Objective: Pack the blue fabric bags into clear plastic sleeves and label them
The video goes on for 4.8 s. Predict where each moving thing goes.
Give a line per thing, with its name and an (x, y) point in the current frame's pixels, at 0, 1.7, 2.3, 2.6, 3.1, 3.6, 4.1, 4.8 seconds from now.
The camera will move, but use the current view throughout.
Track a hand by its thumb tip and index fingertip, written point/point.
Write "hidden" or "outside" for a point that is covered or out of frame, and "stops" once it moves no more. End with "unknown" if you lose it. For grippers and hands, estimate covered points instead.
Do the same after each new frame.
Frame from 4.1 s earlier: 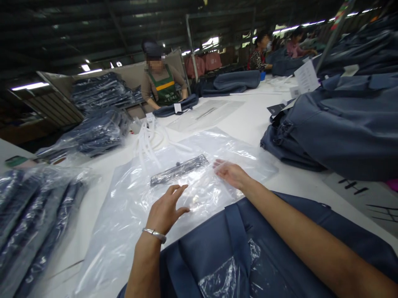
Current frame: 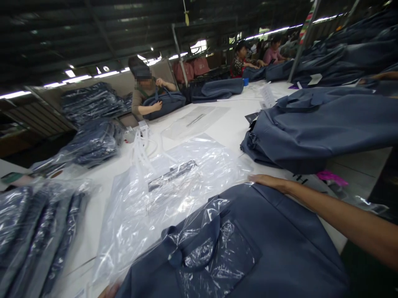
blue fabric bag: (233, 248) (234, 271) (239, 269) (239, 260) (227, 267) (216, 283) (206, 284) (198, 283)
clear plastic sleeve: (183, 203) (185, 205) (193, 217) (207, 231) (202, 239) (206, 251) (198, 251) (199, 273)
right hand: (248, 179)/(248, 187) (273, 182)/(266, 182) (287, 198)/(280, 201) (305, 210)/(295, 206) (314, 224)/(303, 219) (321, 215)/(311, 209) outside outside

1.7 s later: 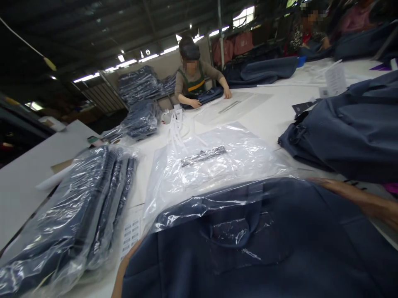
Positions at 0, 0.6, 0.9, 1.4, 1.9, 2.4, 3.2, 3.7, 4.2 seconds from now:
blue fabric bag: (249, 248) (254, 248) (253, 244) (240, 245) (232, 249) (223, 246) (219, 241) (223, 209) (210, 191)
clear plastic sleeve: (215, 182) (220, 194) (228, 210) (224, 215) (234, 220) (225, 219) (231, 230) (227, 200) hidden
right hand: (314, 181)/(305, 181) (328, 201)/(318, 203) (350, 219)/(335, 213) (358, 236)/(344, 228) (374, 227)/(360, 220) outside outside (280, 199)/(281, 189) unknown

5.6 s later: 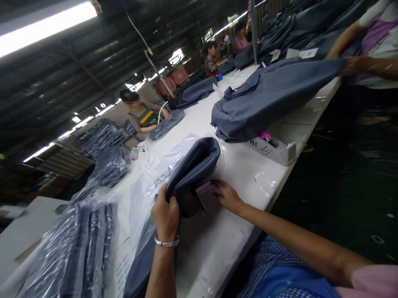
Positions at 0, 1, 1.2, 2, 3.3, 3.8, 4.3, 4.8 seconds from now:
blue fabric bag: (171, 203) (173, 214) (174, 213) (177, 211) (178, 214) (180, 216) (168, 209) (164, 208)
clear plastic sleeve: (159, 195) (165, 198) (166, 195) (169, 194) (169, 197) (172, 200) (161, 198) (161, 194)
left hand: (173, 193)/(169, 182) (184, 202)/(181, 188) (186, 202)/(183, 188) (190, 205)/(187, 191) (192, 206)/(189, 192) (209, 218)/(197, 196) (177, 197)/(172, 178) (170, 194)/(167, 177)
right hand: (216, 192)/(211, 183) (198, 225)/(195, 207) (212, 216)/(204, 206) (217, 217)/(215, 217) (217, 222)/(213, 214) (209, 211)/(207, 209) (213, 196)/(210, 190) (198, 191)/(196, 193)

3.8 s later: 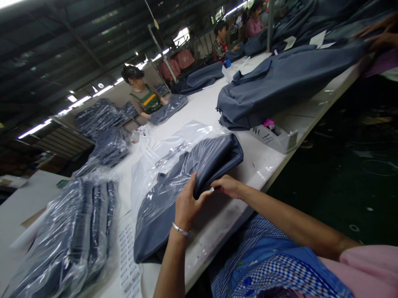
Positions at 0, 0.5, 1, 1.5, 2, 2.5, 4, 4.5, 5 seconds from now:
blue fabric bag: (182, 189) (171, 181) (167, 180) (178, 188) (175, 188) (187, 185) (181, 189) (182, 184) (183, 182)
clear plastic sleeve: (175, 174) (165, 171) (164, 169) (182, 174) (185, 184) (195, 182) (190, 194) stops
left hand: (209, 192)/(199, 173) (180, 172)/(176, 154) (174, 169)/(171, 153) (188, 200)/(189, 179) (192, 194)/(188, 176) (196, 199)/(196, 187) unknown
right hand: (209, 186)/(207, 185) (213, 176)/(210, 170) (199, 171)/(197, 173) (244, 154)/(244, 150) (252, 204)/(248, 202) (197, 221)/(193, 229) (196, 203)/(193, 204) (196, 186)/(193, 189) (225, 191)/(218, 185)

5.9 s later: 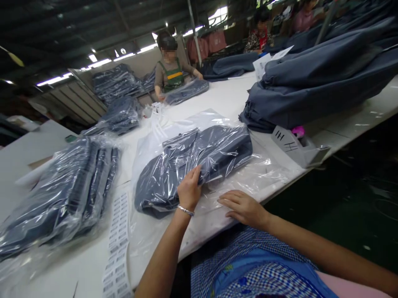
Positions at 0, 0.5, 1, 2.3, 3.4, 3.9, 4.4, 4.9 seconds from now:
blue fabric bag: (193, 166) (194, 167) (199, 165) (195, 169) (198, 168) (202, 166) (200, 164) (191, 168)
clear plastic sleeve: (199, 180) (202, 181) (206, 177) (206, 184) (210, 188) (212, 182) (211, 183) (201, 183)
left hand: (198, 184)/(201, 167) (202, 186)/(206, 170) (193, 213)/(198, 198) (171, 209)/(167, 193) (170, 210)/(167, 194) (168, 209)/(166, 192) (165, 208)/(164, 189) (160, 206)/(164, 191)
right hand: (229, 213)/(220, 203) (226, 221)/(217, 226) (230, 189)/(218, 180) (235, 161)/(228, 150) (217, 238)/(210, 234) unknown

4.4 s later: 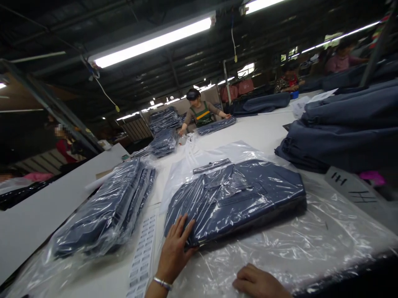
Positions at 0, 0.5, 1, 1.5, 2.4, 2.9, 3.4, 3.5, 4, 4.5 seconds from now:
blue fabric bag: (235, 199) (223, 201) (226, 203) (231, 204) stops
clear plastic sleeve: (246, 223) (232, 220) (233, 225) (235, 225) (238, 226) (238, 225) (239, 225) (239, 225) (238, 224) (232, 217)
left hand: (191, 243)/(193, 220) (185, 239)/(192, 222) (189, 249)/(191, 230) (193, 260)/(190, 236) outside/(207, 272) outside/(209, 284) outside/(215, 285) (215, 294)/(217, 265) (229, 265)/(227, 238) (226, 265)/(226, 239)
right hand: outside/(235, 291) outside (281, 286)/(270, 276) (309, 225)/(305, 199) (344, 278)/(319, 259) (349, 267)/(322, 253) (317, 271)/(296, 262) (317, 271)/(295, 262) (319, 254)/(301, 250) (285, 215)/(284, 218)

